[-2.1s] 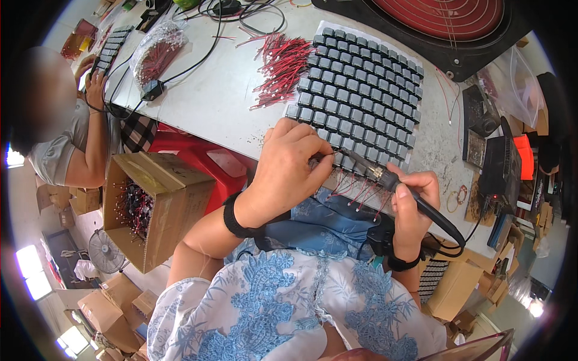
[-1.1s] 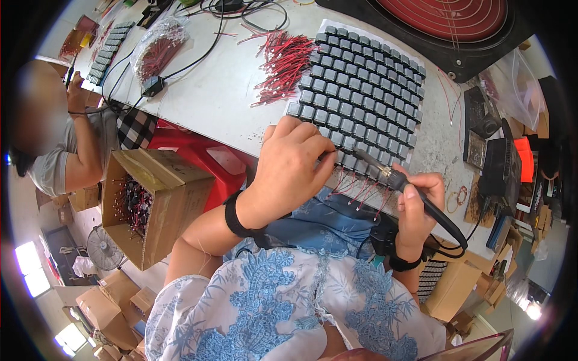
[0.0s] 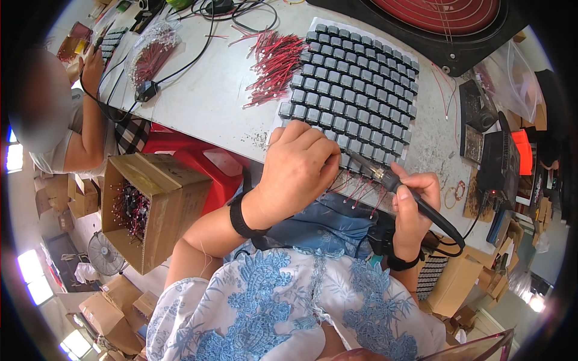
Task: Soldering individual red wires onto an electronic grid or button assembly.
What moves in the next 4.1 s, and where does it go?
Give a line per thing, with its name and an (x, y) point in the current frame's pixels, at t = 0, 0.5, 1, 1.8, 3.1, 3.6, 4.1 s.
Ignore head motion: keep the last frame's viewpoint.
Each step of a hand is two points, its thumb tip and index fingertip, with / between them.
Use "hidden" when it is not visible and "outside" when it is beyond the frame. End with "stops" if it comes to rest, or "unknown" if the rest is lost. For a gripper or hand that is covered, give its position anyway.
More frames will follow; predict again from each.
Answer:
black soldering iron: (398, 187) (402, 187) (404, 187) (405, 186) (407, 191) (410, 191) (411, 188)
left hand: (331, 156)/(334, 152) (331, 155)/(333, 152) (331, 155)/(334, 153) (327, 176)/(332, 161) (295, 158)/(298, 156) (308, 148)/(307, 141) (332, 161)/(331, 157)
right hand: (399, 188)/(405, 183) (405, 187)/(410, 183) (410, 186)/(414, 181) (409, 185)/(414, 181) (392, 178)/(398, 174) (395, 178)/(399, 175) (413, 187)/(418, 183)

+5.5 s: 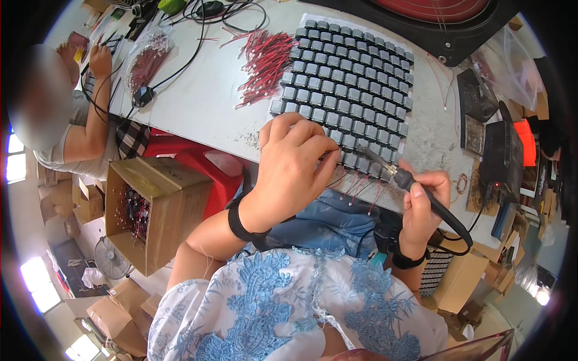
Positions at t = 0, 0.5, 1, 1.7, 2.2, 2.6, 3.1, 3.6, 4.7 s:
small bunch of red wires: hidden hidden hidden hidden (240, 110) (253, 107) (338, 170) stops
left hand: (330, 154)/(331, 150) (339, 157)/(342, 154) (338, 157)/(343, 154) (268, 113)/(267, 105) (225, 117)/(227, 111) (246, 124)/(247, 118) (347, 167)/(347, 164) stops

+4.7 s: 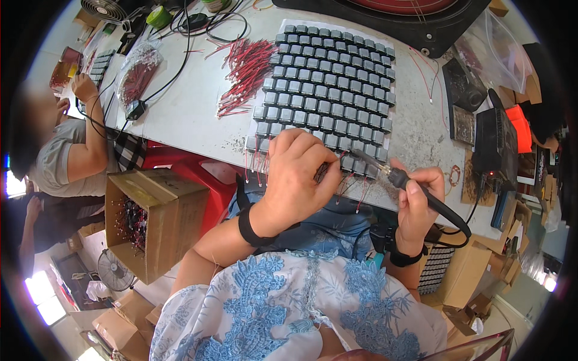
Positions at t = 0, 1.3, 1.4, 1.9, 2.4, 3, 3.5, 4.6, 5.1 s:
black soldering iron: (406, 183) (407, 181) (409, 181) (413, 179) (423, 181) (426, 181) (426, 180) (415, 190) (413, 189)
small bunch of red wires: hidden hidden hidden hidden hidden (232, 91) (209, 87) (338, 167) (339, 166)
left hand: (332, 164)/(330, 161) (329, 166)/(327, 163) (330, 165)/(327, 160) (231, 116)/(234, 111) (255, 110)/(254, 103) (222, 92)/(226, 80) (201, 90)/(198, 79) (345, 164)/(344, 160) (346, 164)/(344, 162)
right hand: (411, 181)/(415, 178) (411, 178)/(413, 176) (414, 178)/(415, 175) (420, 176)/(422, 173) (430, 179)/(431, 175) (433, 179)/(433, 174) (434, 178)/(433, 175) (420, 187)/(423, 185) (418, 186)/(421, 184)

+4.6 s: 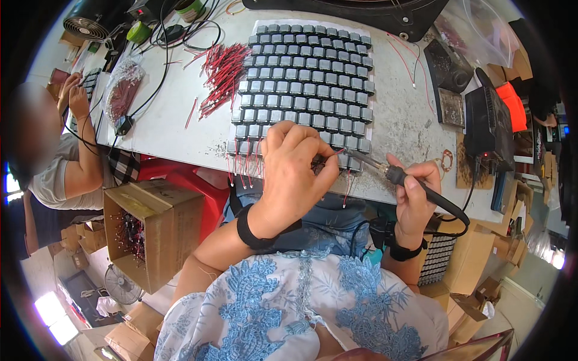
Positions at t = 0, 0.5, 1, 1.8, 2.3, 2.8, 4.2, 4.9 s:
black soldering iron: (404, 180) (402, 179) (401, 178) (404, 178) (405, 175) (397, 175) (462, 157) (488, 107)
right hand: (409, 176)/(412, 173) (407, 174)/(410, 172) (405, 176)/(409, 172) (409, 174)/(412, 172) (411, 171)/(413, 167) (401, 172)/(405, 171) (470, 160)/(470, 156) (490, 106)/(492, 101)

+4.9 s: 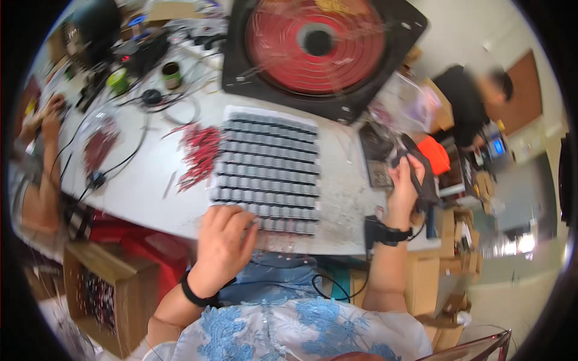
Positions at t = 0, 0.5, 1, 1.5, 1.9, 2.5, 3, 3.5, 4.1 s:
black soldering iron: (409, 165) (402, 149) (400, 152) (396, 147) stops
left hand: (252, 227)/(251, 217) outside unknown
right hand: (410, 164)/(412, 160) (411, 161)/(407, 150) (401, 159)/(399, 147) (400, 155)/(399, 144) stops

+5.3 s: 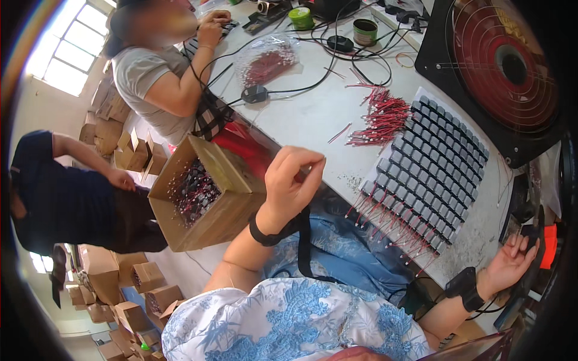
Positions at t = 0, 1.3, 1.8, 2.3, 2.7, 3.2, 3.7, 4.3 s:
black soldering iron: (533, 233) (528, 231) (518, 221) (471, 271) (467, 275) stops
single red wire lead: (339, 134) hidden hidden (434, 233) stops
left hand: (318, 163)/(318, 158) (312, 144)/(317, 140) (384, 202)/(389, 197) (427, 230)/(432, 226) stops
right hand: (532, 250)/(535, 235) (529, 250)/(531, 233) (522, 237)/(524, 220) (476, 271)/(477, 269) (473, 272)/(474, 273) (467, 270)/(471, 273) stops

